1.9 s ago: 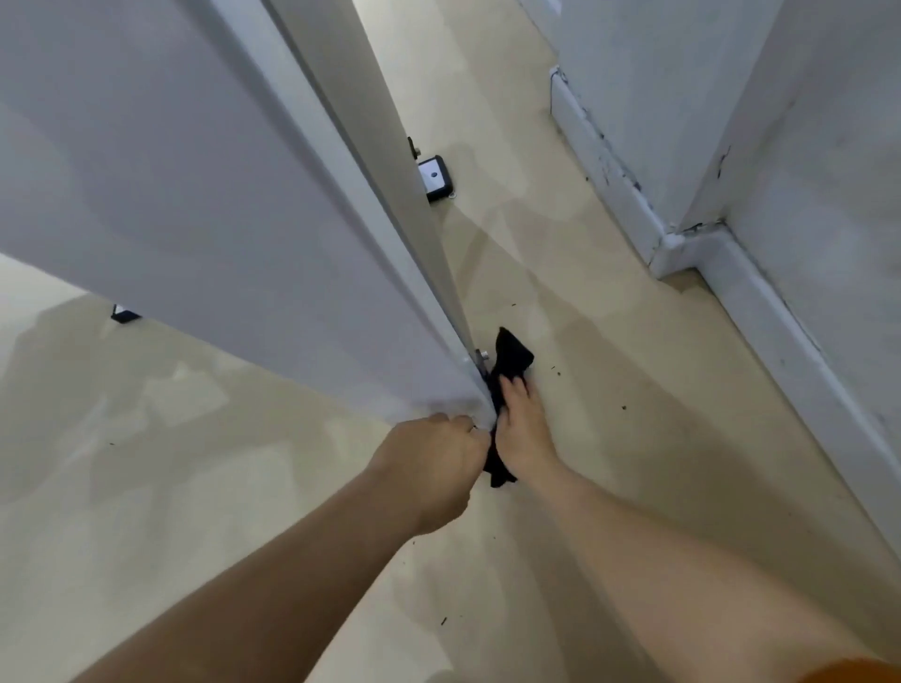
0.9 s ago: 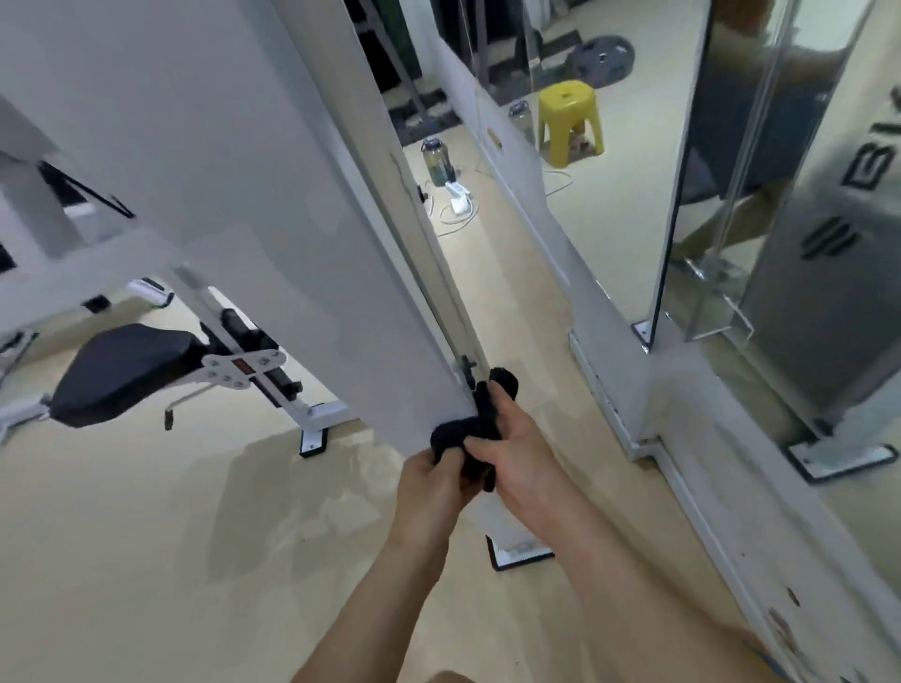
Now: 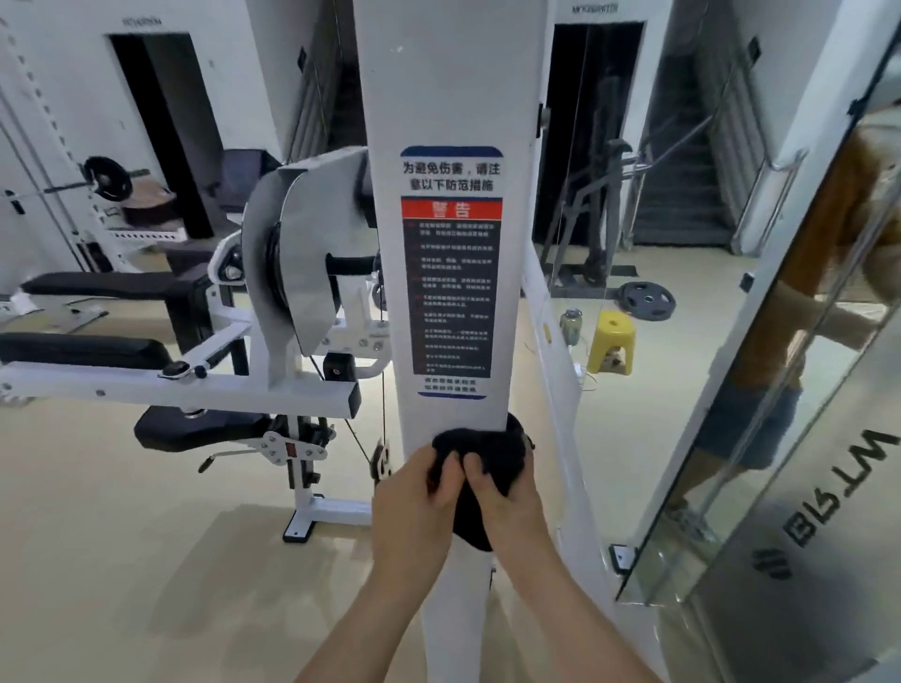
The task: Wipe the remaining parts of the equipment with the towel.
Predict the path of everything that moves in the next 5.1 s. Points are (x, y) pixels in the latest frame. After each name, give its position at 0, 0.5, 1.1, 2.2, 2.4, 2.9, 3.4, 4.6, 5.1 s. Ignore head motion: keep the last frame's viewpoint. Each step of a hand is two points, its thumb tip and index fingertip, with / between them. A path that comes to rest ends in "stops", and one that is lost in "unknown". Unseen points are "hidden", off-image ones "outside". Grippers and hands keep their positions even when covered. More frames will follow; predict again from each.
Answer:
black towel: (479, 468) (472, 386) (405, 322) (363, 394) (338, 391) (304, 393) (302, 398) (375, 376) (379, 370)
left hand: (450, 453)/(455, 483) (434, 378)/(435, 344) (400, 407)/(395, 386) (339, 415)/(348, 386) (324, 408)/(331, 397) (257, 425)/(281, 395) (262, 409)/(267, 400) unknown
right hand: (456, 451)/(492, 411) (491, 412)/(519, 324) (380, 363)/(409, 380) (392, 379)/(385, 372) (348, 372)/(355, 364) (278, 410)/(289, 395) (268, 408)/(276, 398) (378, 367)/(393, 373) (366, 368)/(388, 358)

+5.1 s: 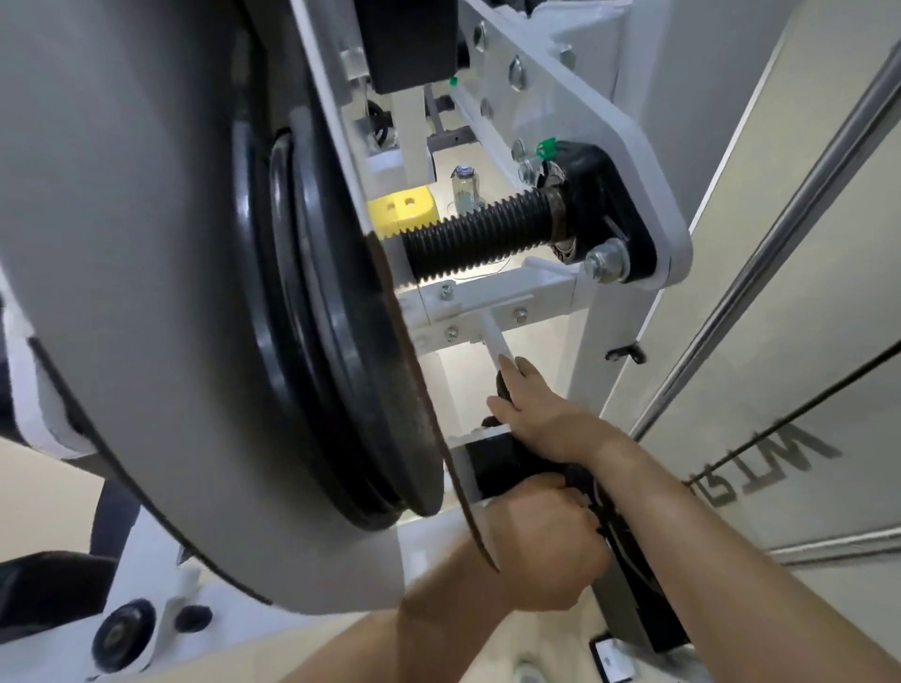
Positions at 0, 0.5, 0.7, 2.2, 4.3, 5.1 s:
black towel: (504, 394) (523, 377) (565, 335) (516, 385) (460, 430) (463, 94)
left hand: (589, 541)/(565, 553) (542, 570)/(537, 579) (544, 573)/(542, 580) (565, 531)/(561, 524) (568, 573)/(552, 515) unknown
right hand: (487, 404)/(499, 360) (542, 319)/(525, 305) (581, 324)/(579, 302) (511, 426)/(479, 408) (503, 432)/(492, 469) (426, 340)/(357, 112)

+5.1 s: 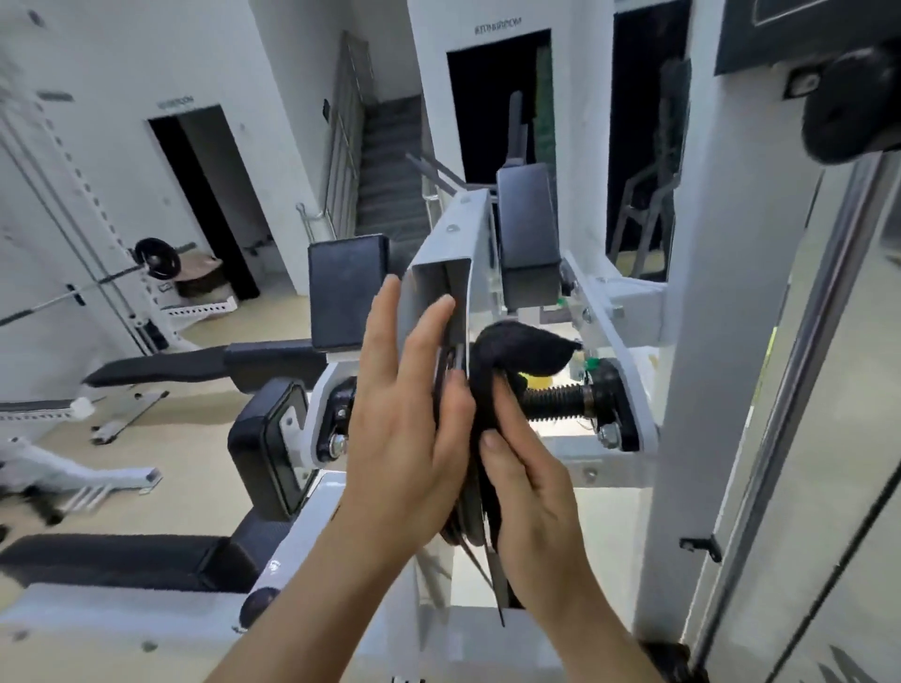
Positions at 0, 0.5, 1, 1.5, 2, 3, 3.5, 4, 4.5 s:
black towel: (507, 363) (488, 286) (503, 329) (484, 235) (497, 346) (492, 302) (458, 277) (507, 598) outside
left hand: (459, 366)/(453, 293) (414, 361)/(401, 302) (470, 366)/(423, 305) (479, 381)/(428, 315) (470, 369)/(427, 314) (414, 458)/(386, 373) (402, 470)/(381, 382) (382, 470)/(375, 397) (315, 646)/(316, 591)
right hand: (482, 430)/(478, 362) (481, 349)/(479, 292) (488, 373)/(487, 314) (481, 287)/(467, 233) (492, 429)/(480, 367) (490, 332)/(464, 305) (473, 326)/(469, 267) (517, 554)/(490, 598) (310, 659)/outside

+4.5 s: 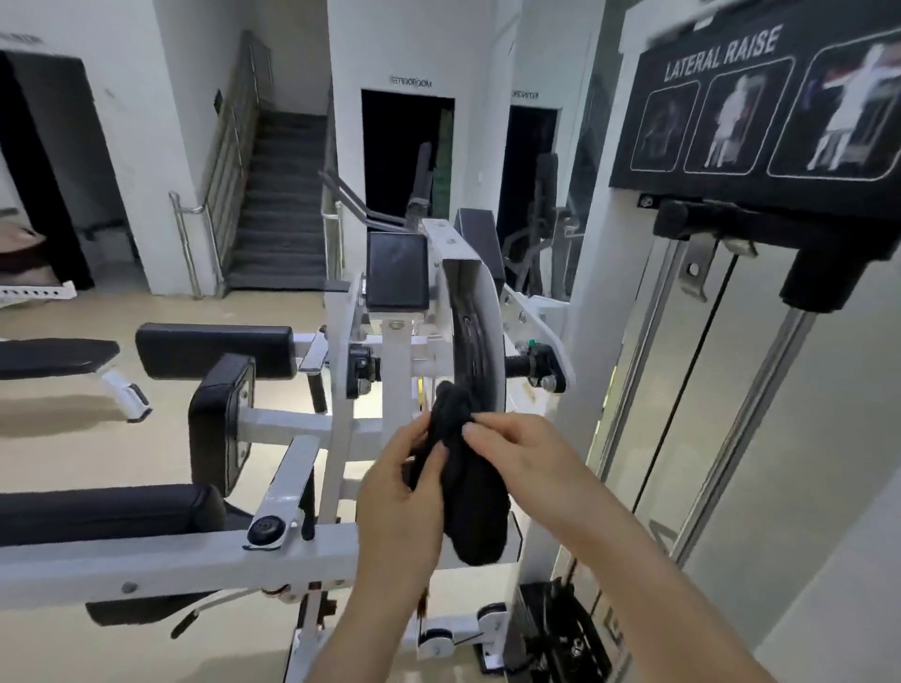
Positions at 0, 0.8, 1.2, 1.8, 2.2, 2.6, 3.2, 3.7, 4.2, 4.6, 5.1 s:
black towel: (467, 479) (443, 335) (438, 286) (430, 356) (437, 333) (434, 337) (439, 433) (433, 367) (421, 417) (415, 497) (444, 464)
left hand: (442, 438)/(448, 405) (433, 345)/(433, 321) (439, 322)/(435, 280) (433, 378)/(432, 345) (434, 350)/(431, 314) (437, 366)/(437, 331) (438, 444)/(437, 427) (416, 404)/(426, 366) (427, 376)/(434, 340) (406, 472)/(416, 467) (429, 444)/(430, 422)
right hand: (463, 422)/(440, 448) (444, 302)/(485, 261) (455, 294)/(486, 268) (425, 329)/(487, 281) (441, 335)/(487, 279) (443, 331)/(494, 284) (452, 319)/(495, 286) (450, 322)/(498, 286) stops

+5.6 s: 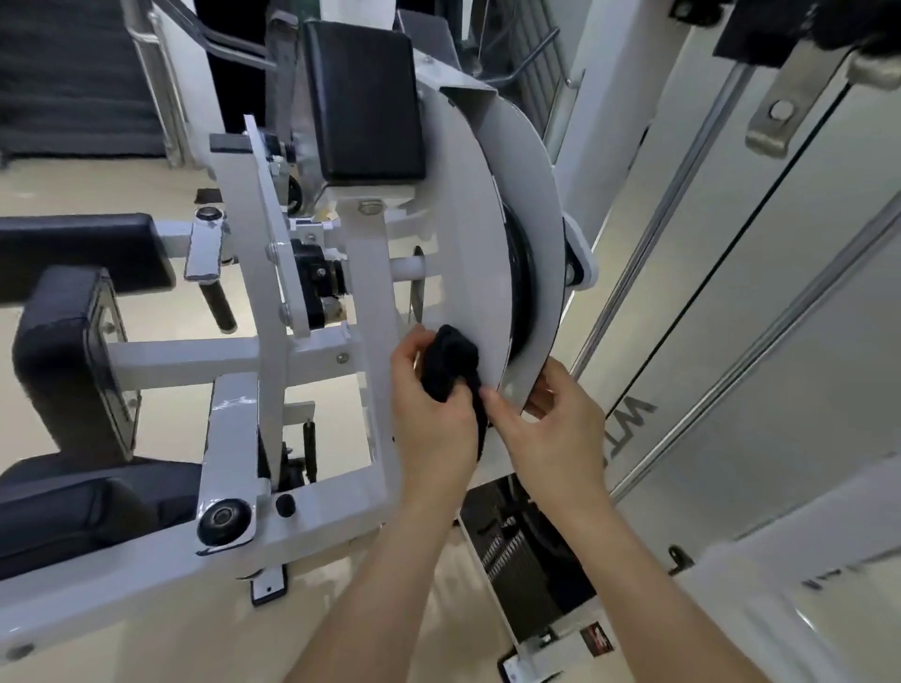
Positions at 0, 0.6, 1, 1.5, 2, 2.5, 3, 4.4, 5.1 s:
black towel: (452, 369) (479, 475) (441, 423) (439, 259) (440, 269) (430, 314) (430, 396) (294, 498) (216, 402)
left hand: (453, 388)/(437, 331) (458, 460)/(456, 445) (458, 411)/(469, 389) (448, 247)/(423, 221) (498, 312)/(479, 248) (486, 362)/(460, 302) (442, 484)/(459, 432) (202, 562)/(263, 490) (201, 506)/(186, 494)
right hand: (483, 389)/(500, 367) (487, 478)/(503, 437) (482, 464)/(489, 432) (494, 384)/(477, 327) (495, 246)/(485, 184) (494, 288)/(490, 260) (451, 480)/(430, 429) (296, 526)/(299, 452) (232, 418)/(237, 381)

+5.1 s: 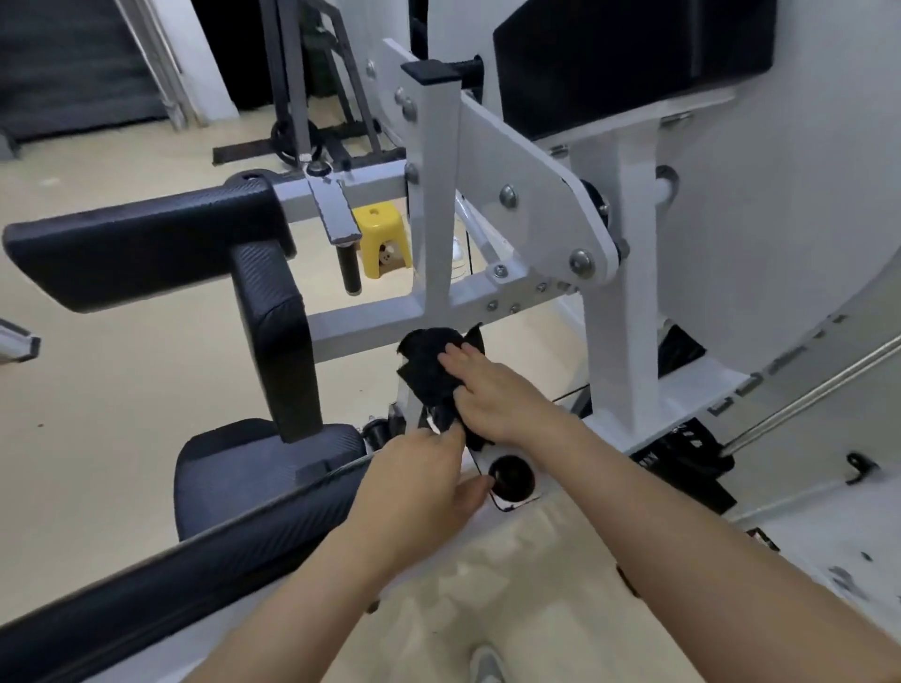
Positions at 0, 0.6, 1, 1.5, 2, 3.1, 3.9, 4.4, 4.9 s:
black towel: (436, 366) (408, 345) (439, 373) (453, 405) (557, 448) (429, 527) outside outside (286, 629)
white swivel handle with black grip: (486, 451) (486, 451) (486, 451) (486, 451) (516, 400) stops
left hand: (485, 466)/(458, 457) (435, 476)/(443, 421) (454, 463)/(452, 466) (451, 425)/(429, 410) (507, 421)/(495, 413) (318, 541)/(360, 524) (171, 677)/(243, 643) outside (251, 656)/(272, 615)
right hand: (464, 380)/(444, 342) (423, 353)/(429, 333) (469, 401)/(466, 367) (486, 421)/(492, 432) (588, 487)/(564, 443) (448, 536)/(457, 502) outside outside (295, 673)/(271, 633)

